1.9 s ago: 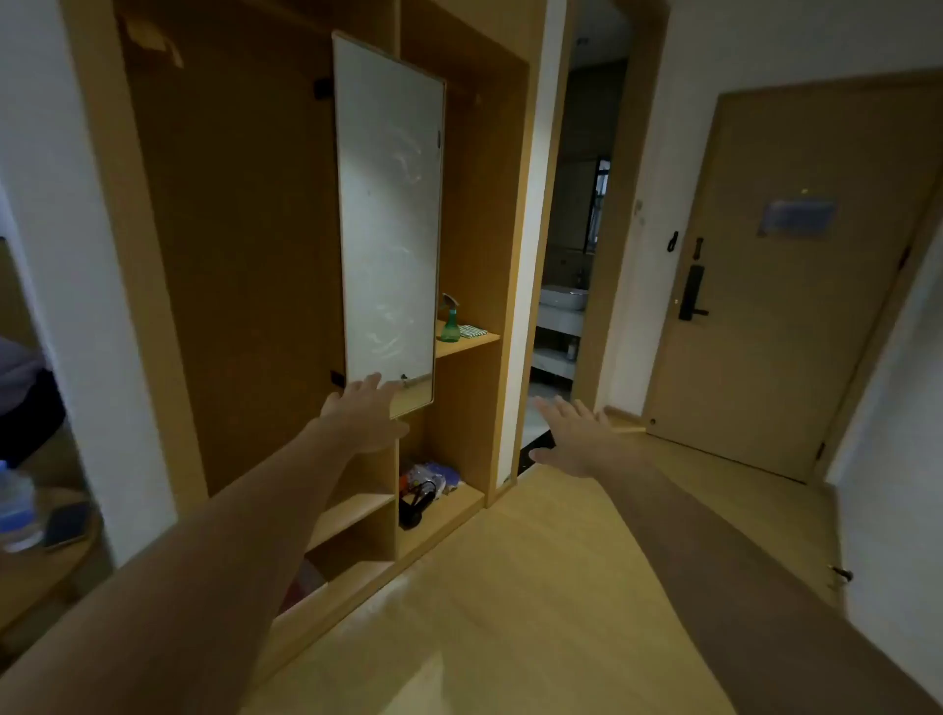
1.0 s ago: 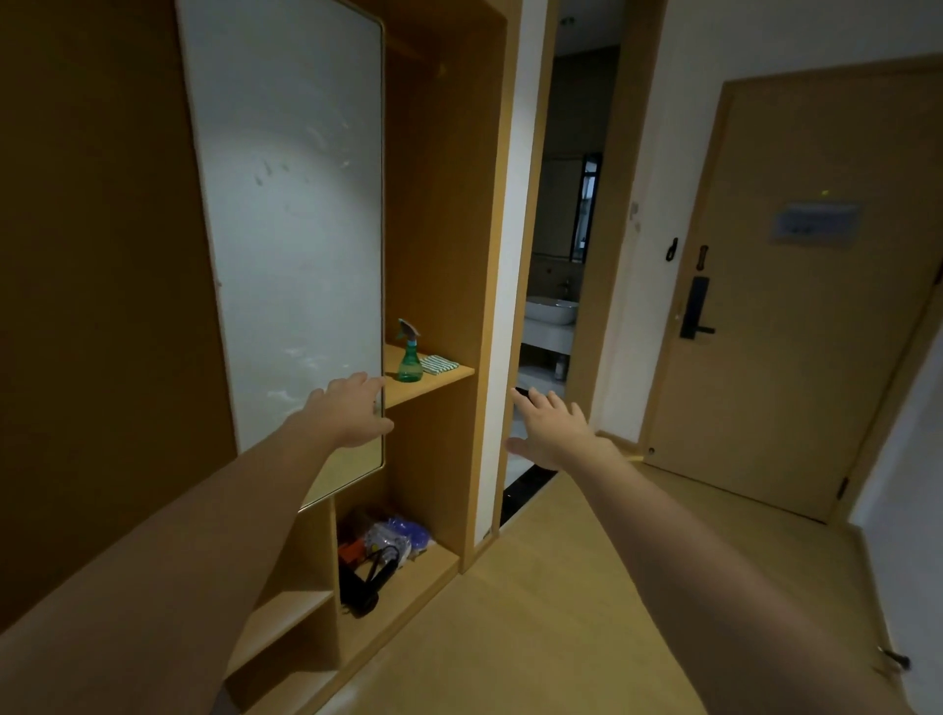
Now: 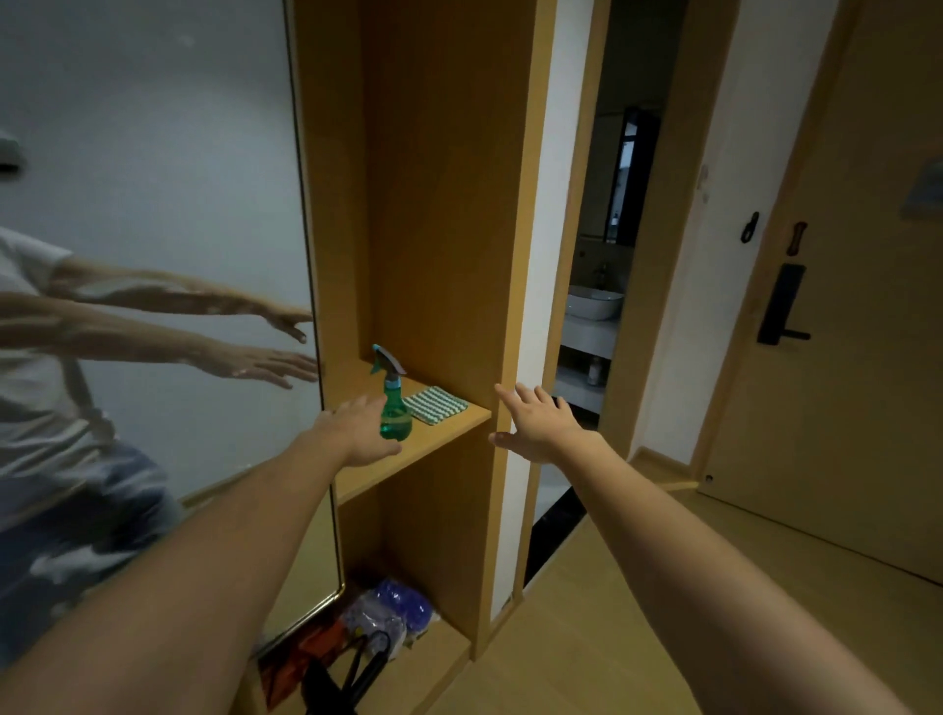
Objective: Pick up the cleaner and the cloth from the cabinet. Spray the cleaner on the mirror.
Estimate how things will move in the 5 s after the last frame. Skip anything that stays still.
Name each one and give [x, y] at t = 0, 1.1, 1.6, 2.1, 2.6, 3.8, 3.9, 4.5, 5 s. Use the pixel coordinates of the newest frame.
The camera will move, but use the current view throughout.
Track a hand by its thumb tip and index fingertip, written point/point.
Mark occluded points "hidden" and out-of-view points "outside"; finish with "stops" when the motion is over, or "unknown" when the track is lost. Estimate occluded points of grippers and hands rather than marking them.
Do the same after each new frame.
green spray bottle: [393, 404] [391, 428] [385, 443] [385, 439] [405, 433] [70, 581] outside outside outside
green and white striped cloth: [435, 404] [435, 404] [431, 408] [437, 409] [469, 416] [354, 512] [321, 511] [254, 432] [280, 413]
left hand: [403, 444]/[384, 392] [420, 402]/[369, 373] [409, 414]/[368, 395] [400, 414]/[371, 386] [425, 406]/[389, 381] [112, 497]/[11, 417] [31, 476]/outside outside outside
right hand: [485, 436]/[495, 381] [432, 453]/[423, 413] [430, 414]/[417, 418] [429, 413]/[421, 403] [446, 399]/[445, 397] [288, 483]/[308, 478] [248, 475]/[271, 466] [158, 384]/[194, 382] [184, 363]/[219, 362]

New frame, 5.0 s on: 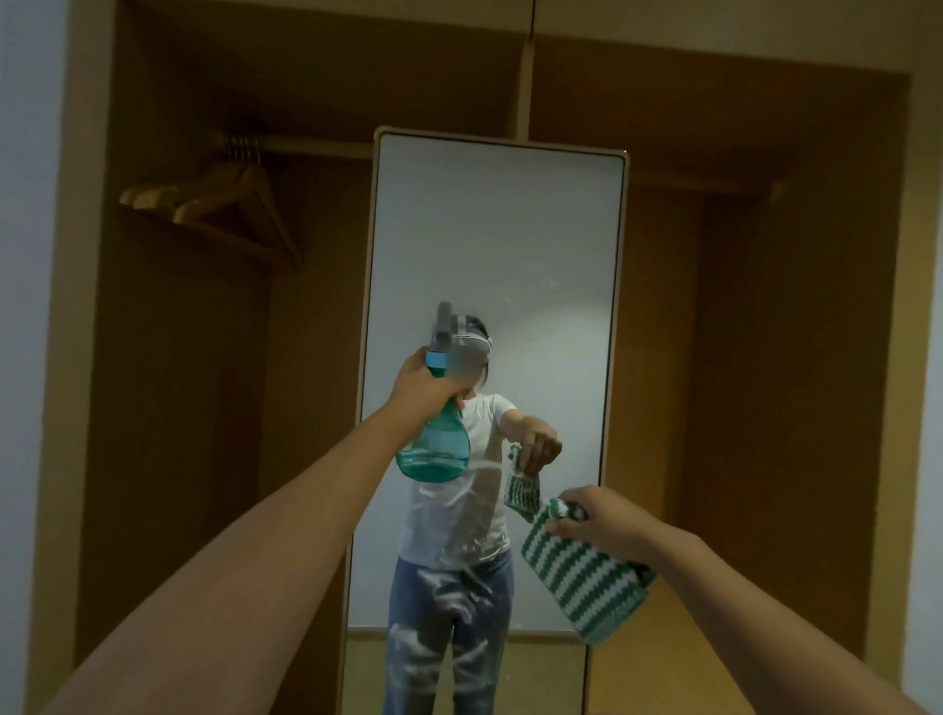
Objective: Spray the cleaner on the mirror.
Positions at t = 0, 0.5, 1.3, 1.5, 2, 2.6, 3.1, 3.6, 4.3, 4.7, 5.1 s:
green spray bottle: [436, 410] [546, 406] [464, 493] [425, 519] [429, 549] [541, 583] [521, 610] [416, 684] outside outside outside
green and white striped cloth: [585, 572] [636, 591] [608, 595] [582, 592] [578, 601] [653, 638] [651, 647] [587, 678] outside outside outside
left hand: [475, 384]/[460, 366] [573, 382]/[563, 371] [490, 460]/[482, 448] [450, 487]/[446, 480] [455, 516]/[449, 507] [564, 543]/[552, 528] [547, 571]/[532, 551] [447, 635]/[439, 613] [429, 701]/[417, 679] outside outside
right hand: [540, 521]/[558, 526] [588, 537]/[603, 543] [560, 542]/[580, 548] [535, 540]/[551, 543] [531, 547]/[549, 553] [601, 576]/[618, 583] [596, 585]/[622, 592] [536, 616]/[560, 622] [508, 677]/[530, 686] [492, 708]/outside [536, 706]/outside

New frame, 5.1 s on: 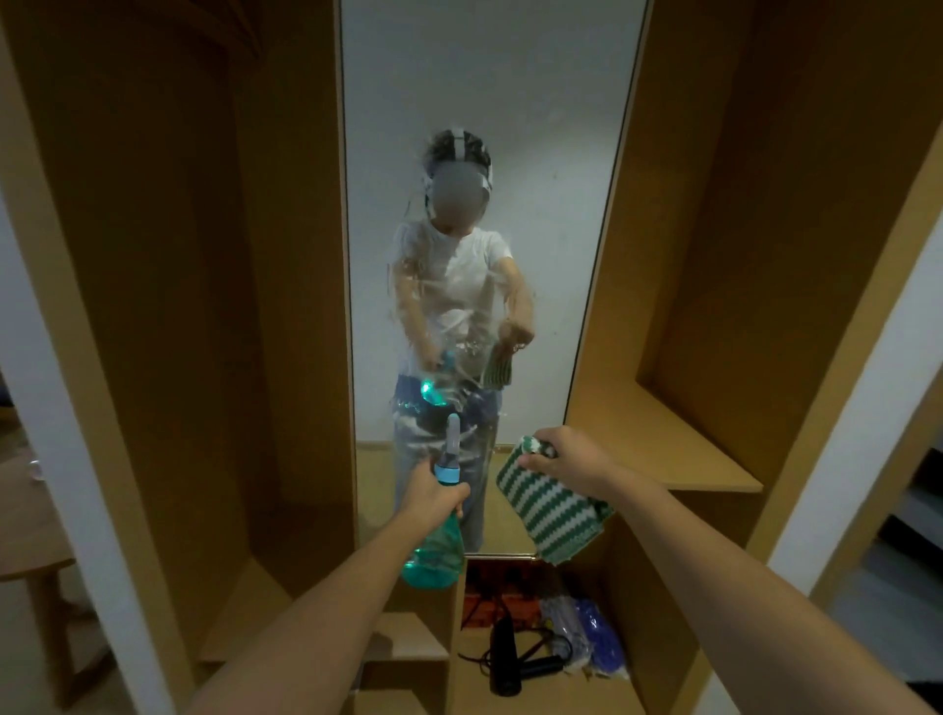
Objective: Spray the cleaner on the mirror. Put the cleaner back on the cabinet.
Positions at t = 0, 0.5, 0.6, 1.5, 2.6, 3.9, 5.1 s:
green spray bottle: [441, 522] [500, 524] [502, 525] [418, 593] [493, 584] [642, 432] [648, 428]
green and white striped cloth: [553, 503] [597, 508] [601, 510] [541, 525] [628, 538] [743, 443] [720, 425]
left hand: [462, 495]/[456, 485] [524, 496]/[520, 478] [527, 496]/[517, 480] [442, 557]/[436, 547] [512, 545]/[500, 534] [669, 411]/[649, 392] [661, 425]/[626, 411]
right hand: [513, 457]/[536, 465] [558, 461]/[571, 468] [559, 463]/[573, 469] [502, 479]/[519, 488] [588, 491]/[604, 498] [716, 411]/[718, 413] [698, 401]/[693, 403]

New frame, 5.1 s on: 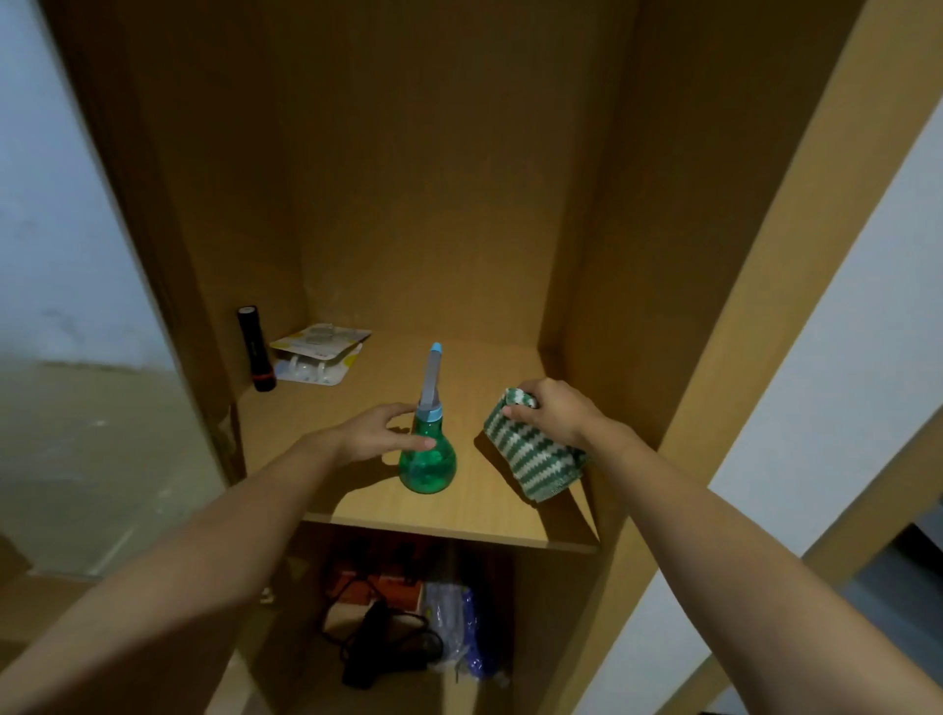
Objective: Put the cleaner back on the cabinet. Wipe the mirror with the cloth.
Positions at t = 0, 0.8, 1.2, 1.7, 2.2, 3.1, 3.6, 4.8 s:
green spray bottle: [427, 439] [383, 448] stops
green and white striped cloth: [533, 447] [435, 608] outside outside outside outside outside outside
left hand: [435, 439]/[418, 405] [316, 526]/[333, 446] [59, 639]/[109, 506] outside outside outside outside outside
right hand: [499, 405]/[508, 404] [387, 526]/[427, 522] [182, 680]/[271, 646] outside outside outside outside outside

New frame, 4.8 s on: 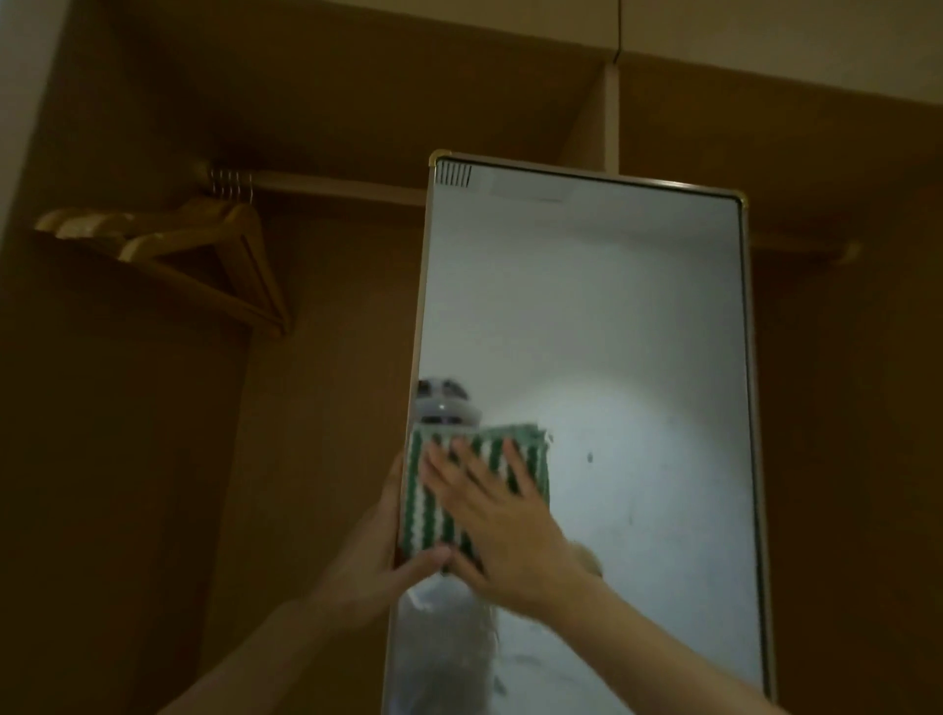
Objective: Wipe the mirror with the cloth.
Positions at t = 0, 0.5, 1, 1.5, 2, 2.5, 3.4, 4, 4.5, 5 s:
green and white striped cloth: [474, 494] [586, 300] [484, 534] [611, 347] [488, 459] [628, 438] [601, 591] [630, 304] [586, 596] [703, 341]
left hand: [461, 543]/[429, 441] [463, 543]/[410, 442] [465, 554]/[438, 451] unknown
right hand: [430, 537]/[426, 456] [546, 293]/[569, 232] [446, 584]/[425, 503] [577, 351]/[591, 292] [441, 489]/[426, 418] [591, 457]/[592, 385] [550, 629]/[546, 543] [586, 308]/[604, 250] [541, 640]/[526, 557] [664, 339]/[679, 284]

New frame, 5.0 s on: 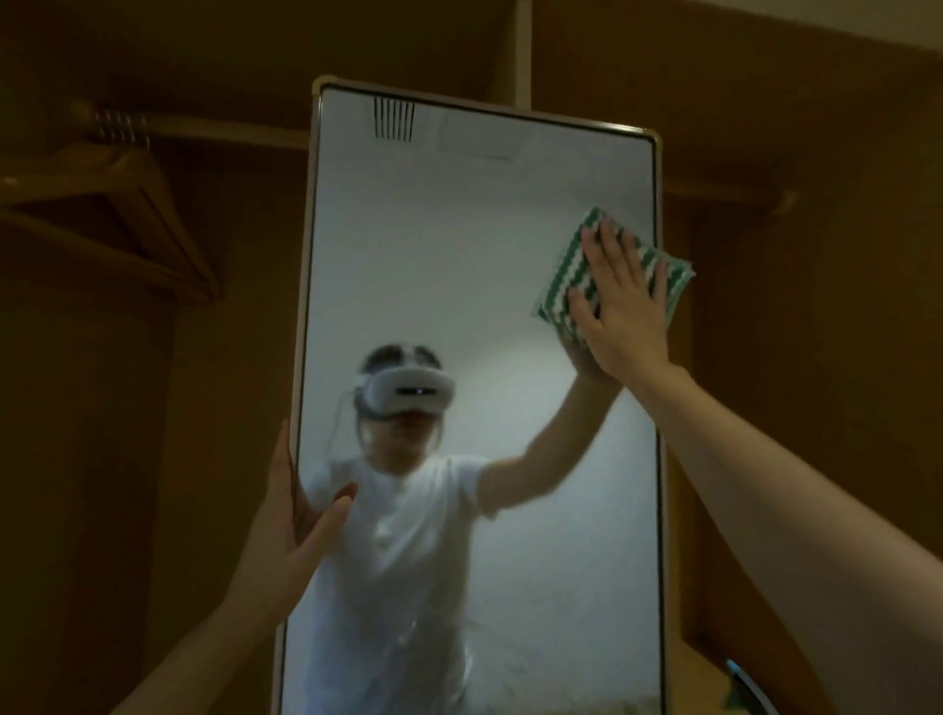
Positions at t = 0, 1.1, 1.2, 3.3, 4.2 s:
green and white striped cloth: [611, 286] [620, 303] [599, 299] [429, 625] [410, 704]
left hand: [350, 488]/[294, 412] [363, 506]/[292, 413] [357, 517]/[289, 409] [299, 614]/[300, 510] [313, 641]/[288, 537]
right hand: [572, 284]/[590, 227] [584, 302]/[603, 244] [560, 298]/[580, 241] [390, 667]/[376, 574] outside/[348, 659]

